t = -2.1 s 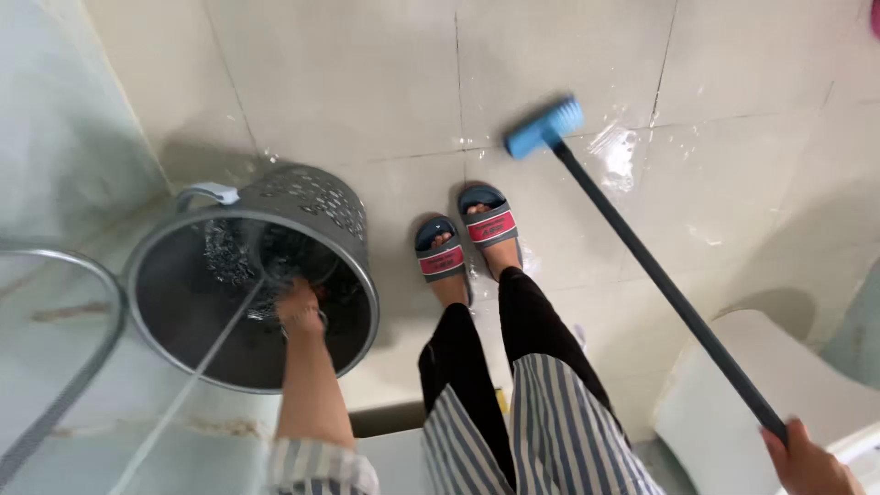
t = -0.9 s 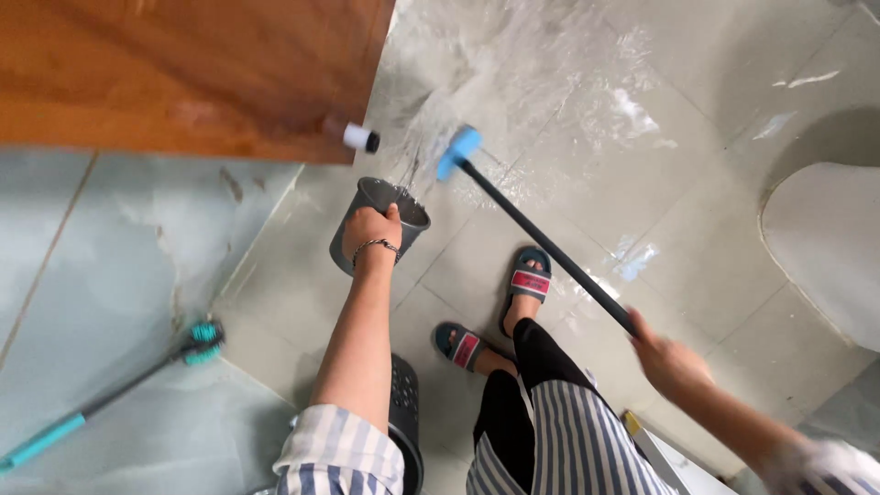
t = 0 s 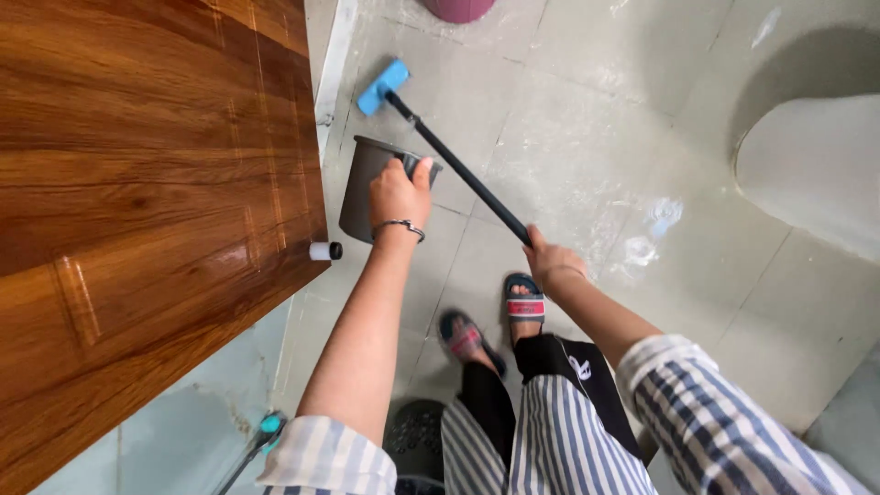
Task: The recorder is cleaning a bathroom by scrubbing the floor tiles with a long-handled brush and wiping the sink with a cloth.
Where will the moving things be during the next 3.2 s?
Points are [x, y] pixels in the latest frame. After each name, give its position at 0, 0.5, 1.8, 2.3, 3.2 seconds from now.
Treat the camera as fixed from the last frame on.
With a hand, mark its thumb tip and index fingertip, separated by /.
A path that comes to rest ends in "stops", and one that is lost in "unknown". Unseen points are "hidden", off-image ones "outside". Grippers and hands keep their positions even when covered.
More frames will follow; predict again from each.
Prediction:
long-handled blue floor brush: [454, 165] [570, 259] outside outside outside
grey plastic water mug: [382, 188] [344, 162] [406, 58] [413, 63] [500, 21]
left hand: [428, 161]/[406, 178] [319, 142]/[342, 169] [419, 55]/[433, 74] [432, 63]/[443, 79] [498, 31]/[499, 54]
right hand: [531, 254]/[537, 235] [625, 379]/[641, 366] outside outside outside/[878, 146]

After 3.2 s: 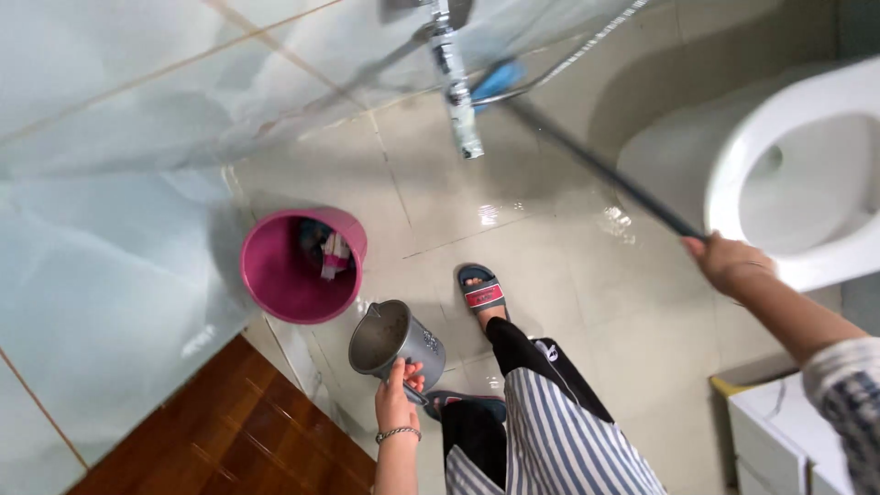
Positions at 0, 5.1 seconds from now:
long-handled blue floor brush: [591, 162] outside
right hand: [684, 235]/[707, 250] outside

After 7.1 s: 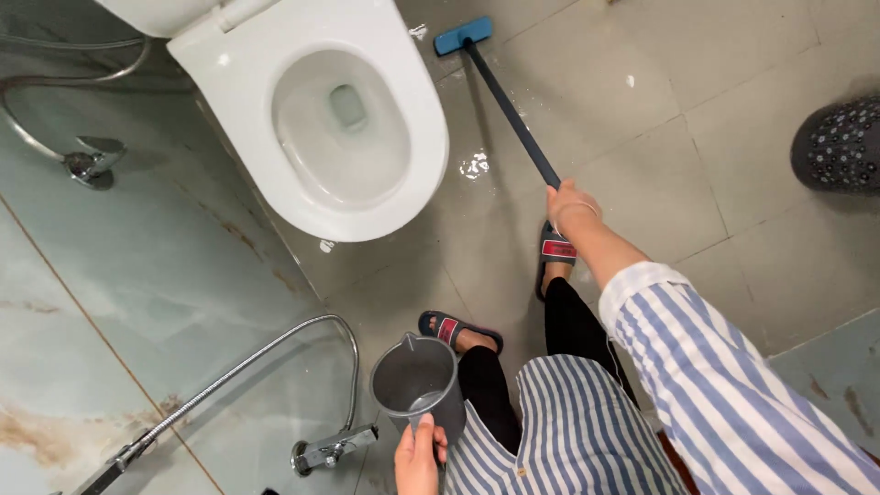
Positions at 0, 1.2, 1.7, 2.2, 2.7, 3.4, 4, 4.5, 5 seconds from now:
long-handled blue floor brush: [512, 117] outside outside outside outside outside outside outside [609, 2]
grey plastic water mug: [418, 385] [474, 185] [465, 161] [537, 109] [539, 158] [528, 111] [521, 82] [504, 73] [453, 85]
left hand: [425, 417]/[436, 436] [484, 211]/[495, 222] [482, 187]/[493, 197] [561, 130]/[576, 143] [562, 175]/[574, 184] [552, 125]/[569, 138] [544, 97]/[560, 110] [519, 94]/[529, 109] [459, 111]/[474, 130]
right hand: [550, 189]/[567, 194] outside outside outside outside outside outside outside [713, 78]/[697, 49]

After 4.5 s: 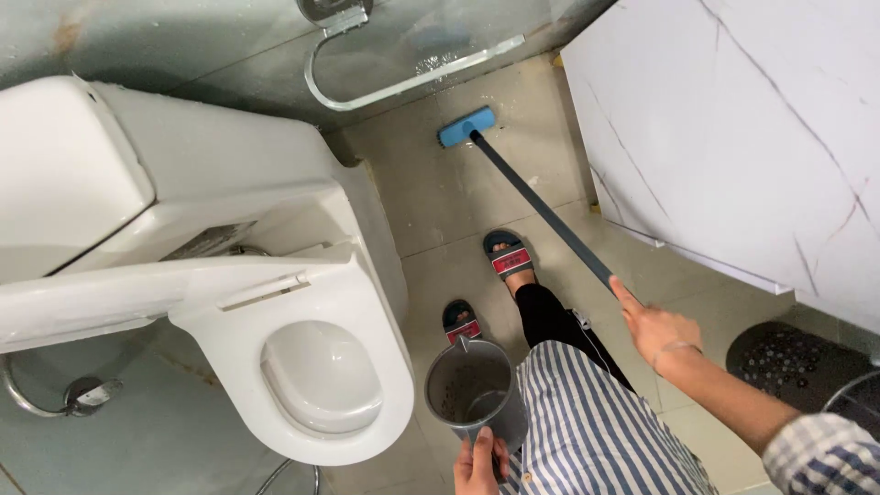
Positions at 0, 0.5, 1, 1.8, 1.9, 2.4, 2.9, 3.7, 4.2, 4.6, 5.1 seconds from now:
long-handled blue floor brush: [543, 210] [581, 301] [574, 256] [591, 301] [580, 341] [572, 256] [585, 230] [596, 217] [555, 346] [619, 428] outside
grey plastic water mug: [476, 392] [428, 428] [455, 430] [477, 449] [473, 463] [461, 451] [434, 427] [429, 427] [451, 454] [483, 486] outside
left hand: [484, 428]/[490, 449] [429, 463]/[438, 485] [447, 463]/[449, 489] [468, 485]/outside [467, 494]/outside [460, 484]/outside [435, 460]/[440, 479] [430, 460]/[434, 479] [446, 490]/outside outside outside
right hand: [624, 317]/[614, 279] [648, 414]/[642, 377] [598, 357]/[600, 324] [586, 388]/[598, 358] [588, 451]/[596, 417] [576, 325]/[585, 296] [602, 303]/[612, 272] [611, 282]/[621, 249] [600, 454]/[601, 418] outside outside

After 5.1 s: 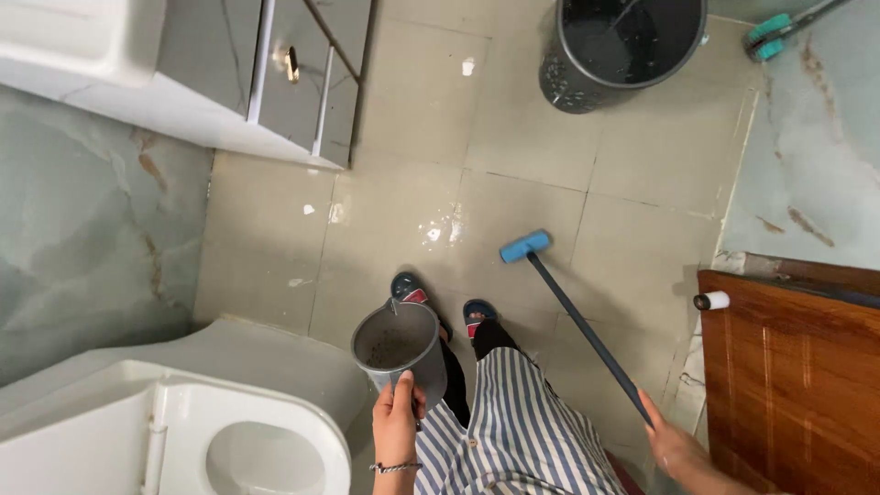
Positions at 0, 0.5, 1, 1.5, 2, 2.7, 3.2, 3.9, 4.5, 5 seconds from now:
long-handled blue floor brush: [588, 334] [514, 151] [515, 171] [512, 141] [587, 176] outside outside outside outside outside
grey plastic water mug: [400, 349] [419, 282] [400, 226] [401, 204] [393, 184] [443, 100] [434, 88] [432, 111] [437, 117] [435, 166]
left hand: [404, 373]/[418, 396] [422, 306]/[430, 330] [403, 250]/[406, 269] [405, 227]/[406, 247] [397, 203]/[404, 221] [449, 118]/[459, 136] [440, 102]/[455, 120] [438, 127]/[450, 142] [439, 135]/[445, 148] [436, 185]/[444, 199]
right hand: [648, 429]/[648, 394] [542, 220]/[550, 193] [543, 253]/[552, 227] [545, 223]/[549, 201] [651, 258]/[653, 235] [631, 4]/outside outside outside outside outside

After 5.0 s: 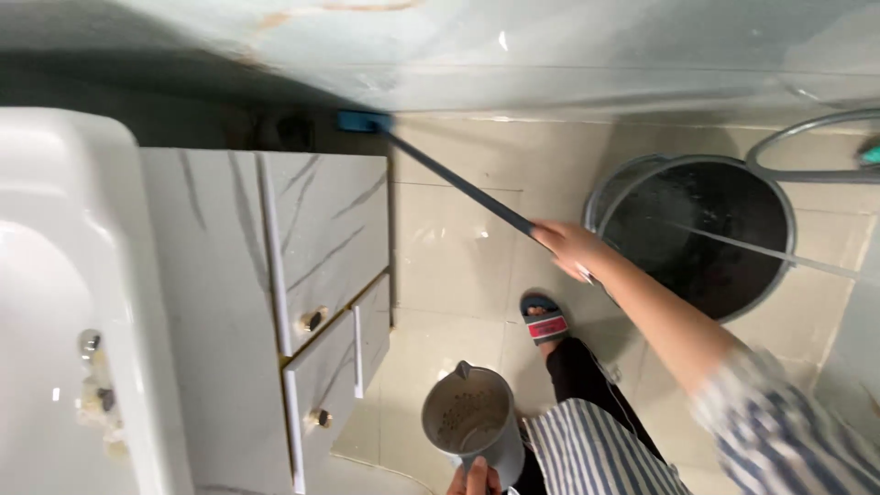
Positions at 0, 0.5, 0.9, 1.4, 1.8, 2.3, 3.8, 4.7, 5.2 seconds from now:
long-handled blue floor brush: [465, 187] [411, 178] [433, 188] [358, 150] [322, 140] [450, 187] [518, 263] [552, 453] [557, 408]
grey plastic water mug: [472, 419] [468, 410] [436, 364] [405, 352] [412, 351] [410, 351] [471, 442] outside outside
left hand: [474, 456]/[483, 473] [472, 445]/[472, 468] [438, 400]/[439, 421] [404, 387]/[404, 402] [409, 385]/[408, 400] [408, 386]/[405, 404] [476, 478]/outside outside outside
right hand: [535, 232]/[523, 228] [468, 209]/[474, 227] [499, 233]/[501, 227] [429, 185]/[425, 175] [377, 156]/[372, 147] [531, 249]/[528, 232] [594, 354]/[590, 319] outside outside/[604, 475]

